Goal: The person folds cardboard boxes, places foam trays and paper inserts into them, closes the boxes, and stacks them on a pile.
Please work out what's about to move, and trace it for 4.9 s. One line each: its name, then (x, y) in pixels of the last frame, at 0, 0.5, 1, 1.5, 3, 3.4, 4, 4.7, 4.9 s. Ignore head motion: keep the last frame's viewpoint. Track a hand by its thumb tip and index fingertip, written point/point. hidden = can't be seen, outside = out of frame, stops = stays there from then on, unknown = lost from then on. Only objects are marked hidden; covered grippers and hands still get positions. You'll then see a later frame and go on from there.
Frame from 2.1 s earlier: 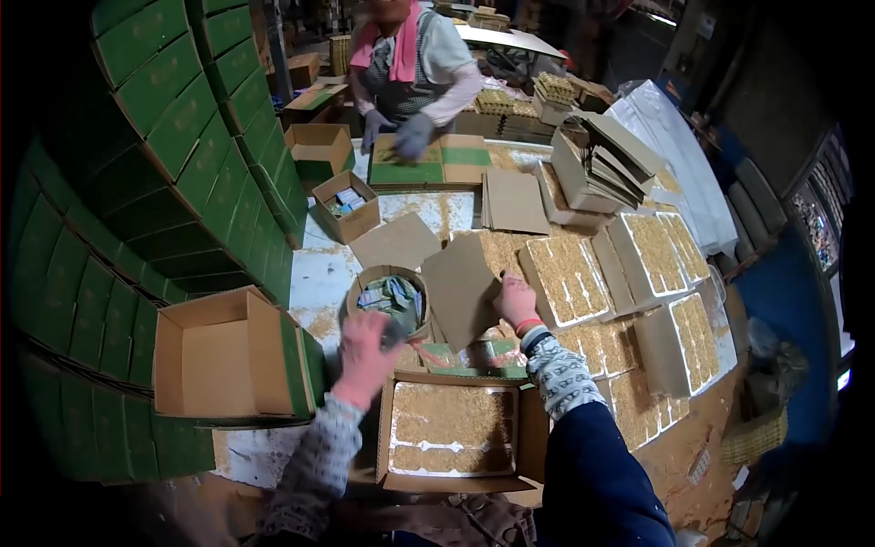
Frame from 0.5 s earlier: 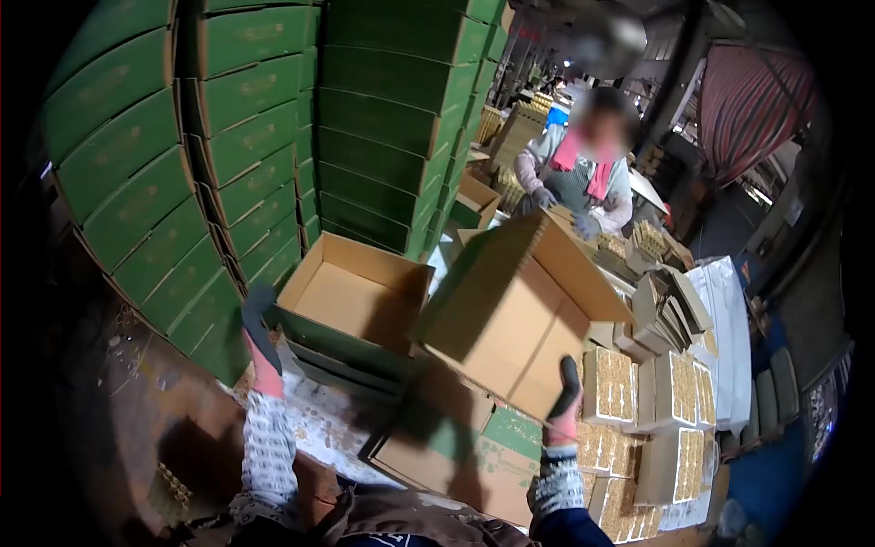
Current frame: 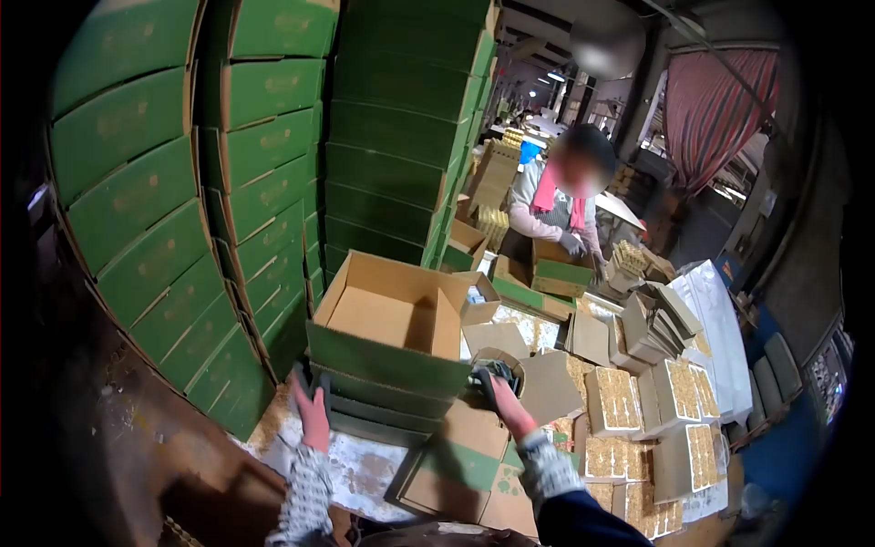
green cardboard box: (468, 472) (547, 478) (574, 459) (544, 472) (553, 460) (533, 483) (551, 455) (563, 451) (553, 463)
foam tray with husks: (614, 401) (614, 401) (614, 401) (614, 401) (633, 392) (556, 447) (541, 462) stops
cardboard insert sheet: (550, 386) (550, 386) (550, 386) (550, 386) (550, 386) (550, 386) (550, 386) (581, 390) (539, 469)
small paper packet: hidden hidden hidden hidden hidden hidden (506, 368) (588, 447) hidden
left hand: (319, 389)/(298, 370) (465, 511)/(481, 473) (509, 465)/(507, 444) (519, 475)/(497, 438) (495, 435)/(495, 417) (486, 431)/(483, 424) (501, 384)/(503, 373) (509, 456)/(505, 426) (488, 459)/(482, 436)
right hand: (479, 375)/(473, 369) (626, 488)/(624, 480) (632, 456)/(654, 438) (623, 424)/(625, 406) (648, 419)/(657, 414) (604, 459)/(605, 442) (581, 434)/(585, 434) (613, 432)/(609, 426) (566, 498)/(559, 498)

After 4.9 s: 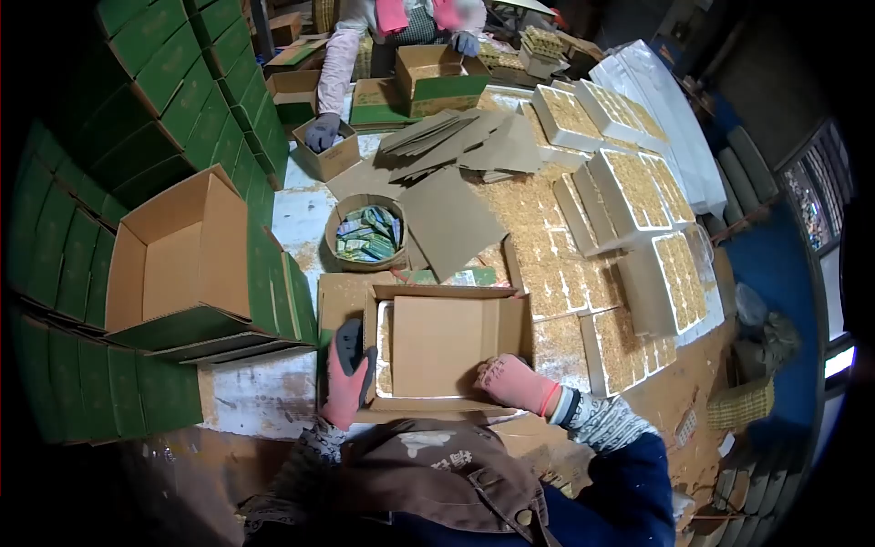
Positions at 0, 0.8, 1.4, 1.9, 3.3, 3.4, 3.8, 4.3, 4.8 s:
green cardboard box: (185, 260) (185, 260) (185, 260) (220, 295) (179, 253) stops
green cardboard box: (444, 350) (412, 266) (151, 230) (170, 227) (133, 211) stops
green cardboard box: hidden (324, 398) (324, 398) (324, 398) (414, 420) (486, 478) (389, 434) (438, 383) (451, 347)
stack of green boxes: (280, 308) (280, 308) (259, 331) (266, 325) (229, 282) stops
left hand: (366, 357)/(350, 329) (246, 377)/(250, 341) (162, 342)/(143, 330) (254, 352)/(233, 354) (355, 431)/(352, 384) (390, 487)/(394, 435) (387, 411)/(393, 374) (371, 373)/(347, 314) (315, 330)/(308, 293)
right hand: (489, 386)/(480, 385) (517, 285)/(506, 262) (259, 238)/(254, 213) (287, 349)/(299, 294) (566, 363)/(570, 352) (575, 321)/(596, 297) (445, 377)/(439, 346) (483, 292)/(492, 269) (501, 380)/(514, 350)

